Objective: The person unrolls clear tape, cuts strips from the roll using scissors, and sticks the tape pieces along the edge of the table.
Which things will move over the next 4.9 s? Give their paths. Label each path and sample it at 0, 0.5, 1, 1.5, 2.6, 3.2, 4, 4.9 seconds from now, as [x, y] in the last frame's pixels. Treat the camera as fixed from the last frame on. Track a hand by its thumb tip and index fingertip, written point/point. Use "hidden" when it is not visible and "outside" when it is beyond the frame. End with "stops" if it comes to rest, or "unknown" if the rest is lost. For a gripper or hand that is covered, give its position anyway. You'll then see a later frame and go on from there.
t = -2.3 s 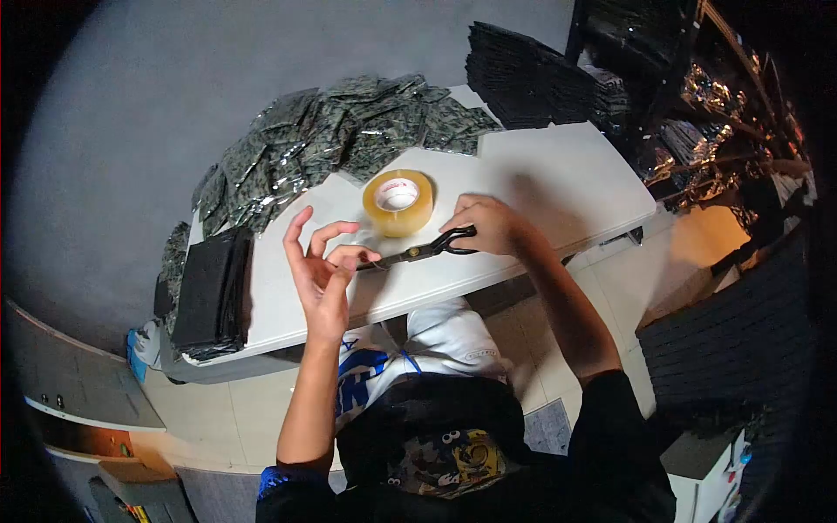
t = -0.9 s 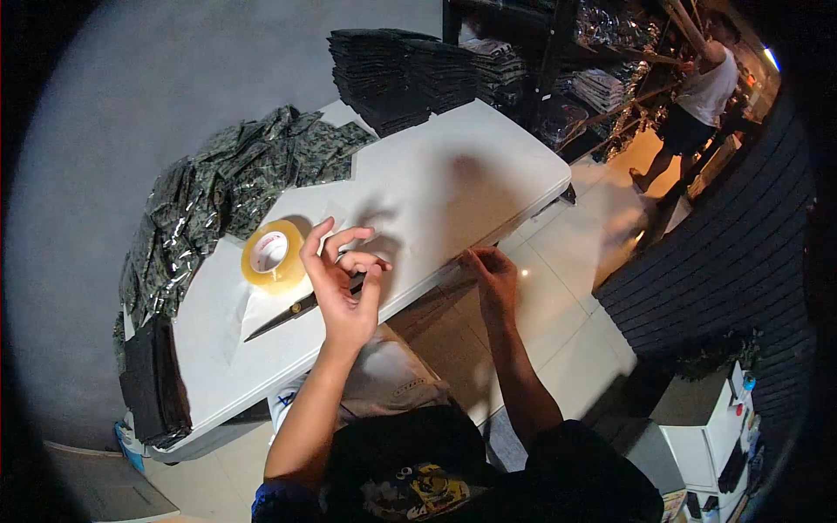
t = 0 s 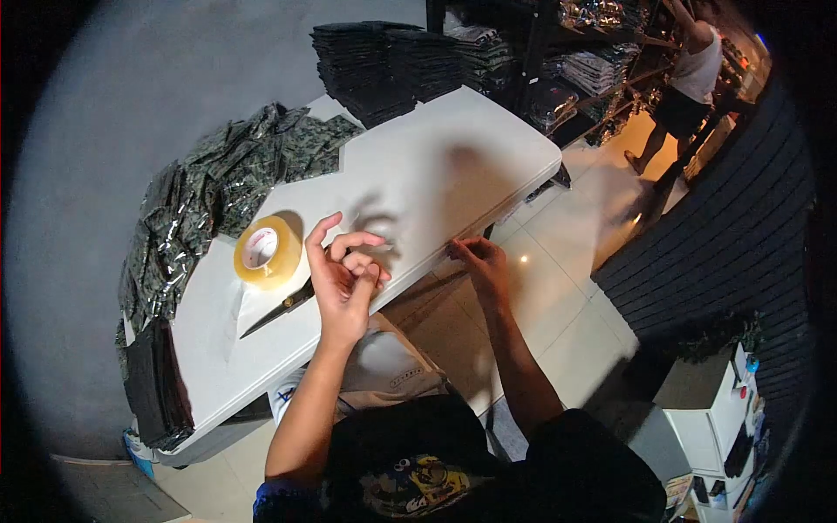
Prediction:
piece of clear tape: [387, 246] [405, 273] [409, 256] [439, 253] [412, 262] hidden hidden hidden
piece of clear tape: [341, 213] [362, 217] [355, 216] [344, 223] [325, 233] [348, 272] [418, 264] hidden
left hand: [373, 261]/[336, 216] [381, 279]/[357, 216] [383, 274]/[348, 217] [366, 269]/[337, 223] [328, 294]/[320, 234] [320, 286]/[331, 260] [291, 271]/[303, 256] [241, 354]/[242, 364]
right hand: [453, 244]/[458, 247] [448, 253]/[463, 255] [409, 260]/[407, 255] [438, 260]/[435, 261] [402, 273]/[414, 271] [358, 273]/[360, 273] [422, 269]/[421, 271] [357, 329]/[384, 327]

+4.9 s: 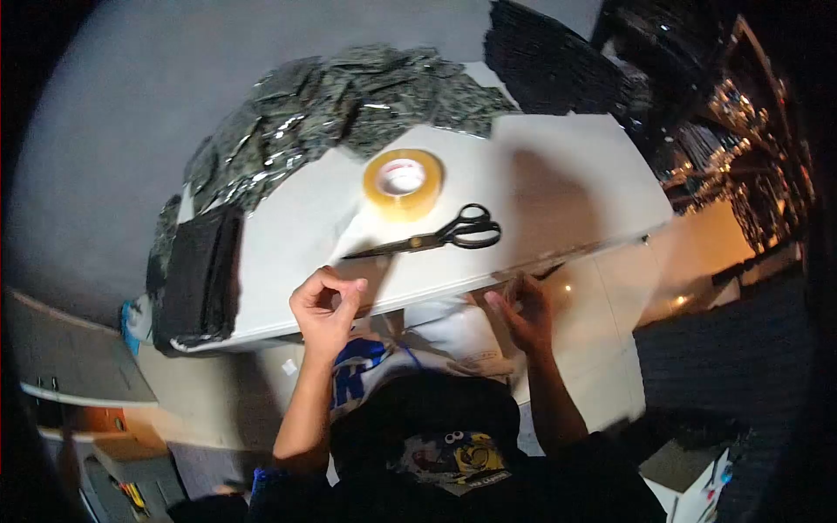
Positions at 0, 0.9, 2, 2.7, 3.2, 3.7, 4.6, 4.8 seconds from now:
roll of clear yellowish tape: [402, 183] [402, 183] [409, 180] [411, 167] stops
black scissors: [425, 241] [425, 241] [425, 241] [425, 241] [425, 241] [425, 241] [425, 241] [403, 257]
left hand: [356, 278]/[352, 289] [293, 270]/[283, 257] [262, 255]/[263, 254] [266, 263]/[266, 261] [229, 260]/[233, 247] [278, 266]/[278, 261] [259, 261]/[261, 259] [260, 261]/[261, 260]
right hand: [484, 296]/[510, 304] [301, 262]/[305, 255] [399, 204]/[395, 180] [326, 223]/[323, 196] [294, 247]/[302, 235] [317, 264]/[295, 240] [446, 251]/[437, 228] [444, 260]/[437, 239]

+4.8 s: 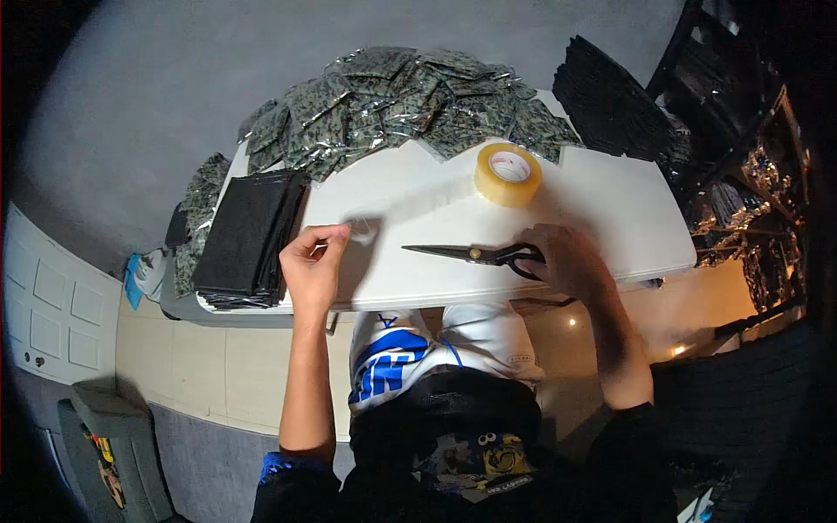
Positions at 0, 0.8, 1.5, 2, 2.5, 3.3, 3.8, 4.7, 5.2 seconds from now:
black scissors: [481, 255] [415, 311] [397, 290] [396, 290] [397, 291] [396, 291] [396, 292] [434, 309] [465, 302]
piece of clear tape: hidden hidden hidden hidden hidden [359, 245] [328, 223] [342, 202] [338, 192]
left hand: [345, 229]/[344, 229] [346, 230]/[350, 228] [350, 235]/[351, 230] [349, 236]/[353, 234] [352, 239]/[354, 236] [351, 243]/[353, 241] [317, 238]/[320, 217] [360, 228]/[340, 204] [361, 230]/[337, 195]
right hand: [525, 263]/[522, 244] [408, 343]/[411, 353] [388, 312]/[394, 329] [386, 310]/[397, 331] [388, 313]/[399, 332] [388, 315]/[401, 333] [386, 317]/[401, 336] [430, 343]/[432, 351] [456, 332]/[457, 340]

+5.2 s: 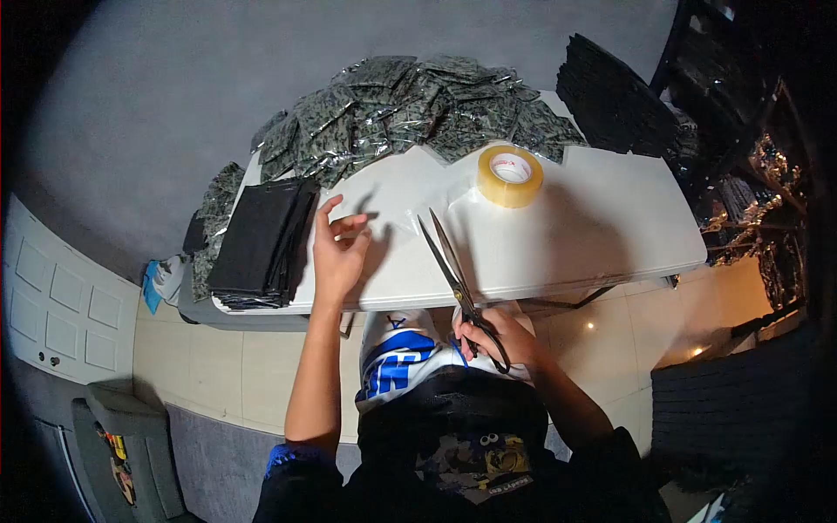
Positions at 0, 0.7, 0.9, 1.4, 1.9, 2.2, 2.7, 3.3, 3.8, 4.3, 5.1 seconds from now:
roll of clear yellowish tape: [509, 175] [509, 175] [509, 175] [509, 175] [509, 175] [509, 175] [493, 178] [481, 169] [473, 175] stops
black scissors: [464, 301] [437, 265] [436, 261] [436, 260] [436, 260] [436, 260] [436, 260] [436, 260] [438, 260] [436, 262] [417, 314]
piece of clear tape: [343, 197] [336, 190] [336, 191] [338, 193] [345, 193] [343, 200] [324, 205] [309, 217] [288, 224] stops
left hand: [365, 233]/[342, 200] [347, 214]/[336, 192] [345, 215]/[335, 193] [347, 218]/[337, 195] [371, 228]/[348, 196] [365, 228]/[343, 200] [347, 243]/[325, 208] [335, 265]/[307, 223] [314, 254]/[286, 224] [310, 250]/[284, 220] [307, 248]/[283, 220]
right hand: [456, 330]/[459, 338] [475, 270]/[472, 255] [479, 264]/[473, 253] [405, 230]/[401, 215] [391, 215]/[392, 206] [406, 202]/[401, 177] [487, 202]/[477, 177] [459, 188]/[460, 162] [484, 269]/[479, 249] [488, 264]/[474, 245] [431, 344]/[419, 351]

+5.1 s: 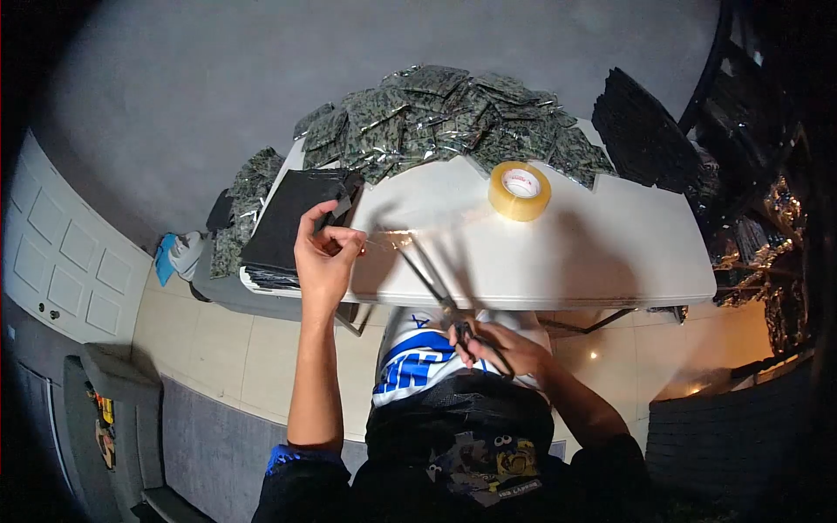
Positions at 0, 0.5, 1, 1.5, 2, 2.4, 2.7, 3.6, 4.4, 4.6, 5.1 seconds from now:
black scissors: [452, 311] [415, 302] [406, 295] [406, 294] [406, 296] [411, 296] [455, 285] [465, 321] [434, 297] stops
piece of clear tape: [340, 205] [339, 208] [341, 212] [340, 213] [340, 215] [320, 202] [352, 202] [337, 182] [329, 188] stops
piece of clear tape: hidden hidden hidden hidden [369, 251] [346, 214] [375, 218] [376, 214] [368, 219] stops
left hand: [357, 235]/[336, 204] [359, 237]/[337, 209] [360, 243]/[338, 213] [363, 245]/[339, 216] [364, 247]/[339, 220] [346, 242]/[317, 209] [387, 260]/[354, 210] [383, 245]/[340, 189] [384, 250]/[335, 196] stops
right hand: [467, 339]/[451, 346] [421, 330]/[414, 339] [410, 322]/[408, 332] [410, 323]/[408, 333] [409, 326]/[407, 334] [417, 328]/[416, 334] [458, 316]/[452, 321] [473, 350]/[467, 352] [439, 327]/[438, 336] stops

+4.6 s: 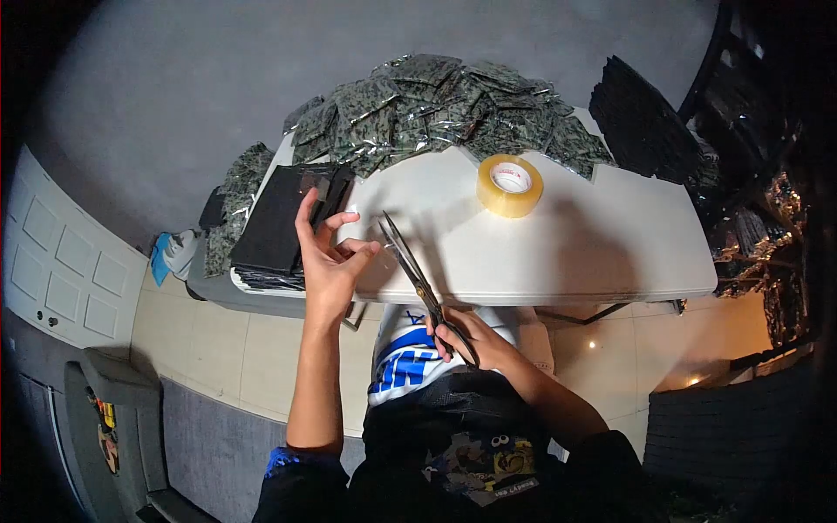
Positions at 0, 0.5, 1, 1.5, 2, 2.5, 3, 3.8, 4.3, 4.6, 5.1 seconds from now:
black scissors: [426, 294] [423, 296] [438, 276] [520, 249] [541, 243] stops
piece of clear tape: [313, 184] [308, 186] [259, 181] [394, 153] [534, 166] [602, 223] [569, 199] [573, 204] [580, 212] [587, 236] [594, 264]
piece of clear tape: [354, 216] [350, 218] [317, 202] [443, 188] [563, 208] [617, 237] [582, 232] [586, 238] [591, 255] [597, 285] [591, 298]
piece of clear tape: hidden [382, 245] [348, 250] [471, 249] [574, 264] [596, 296] [609, 300] [606, 295] [595, 296] [611, 294] [611, 294]
left hand: [373, 247]/[318, 193] [371, 249]/[315, 195] [340, 245]/[262, 190] [456, 239]/[393, 156] [561, 258]/[530, 169] [603, 278]/[611, 217] [575, 257]/[561, 199] [575, 265]/[568, 203] [579, 265]/[573, 210] [585, 291]/[575, 234] [579, 304]/[600, 264]
right hand: [431, 327]/[431, 335] [428, 326]/[429, 334] [468, 304]/[467, 292] [553, 250]/[547, 236] [584, 272]/[584, 259] [598, 299]/[595, 299] [604, 307]/[601, 305] [601, 300]/[599, 298] [593, 303]/[600, 319] [586, 314]/[593, 320] [586, 306]/[582, 305]

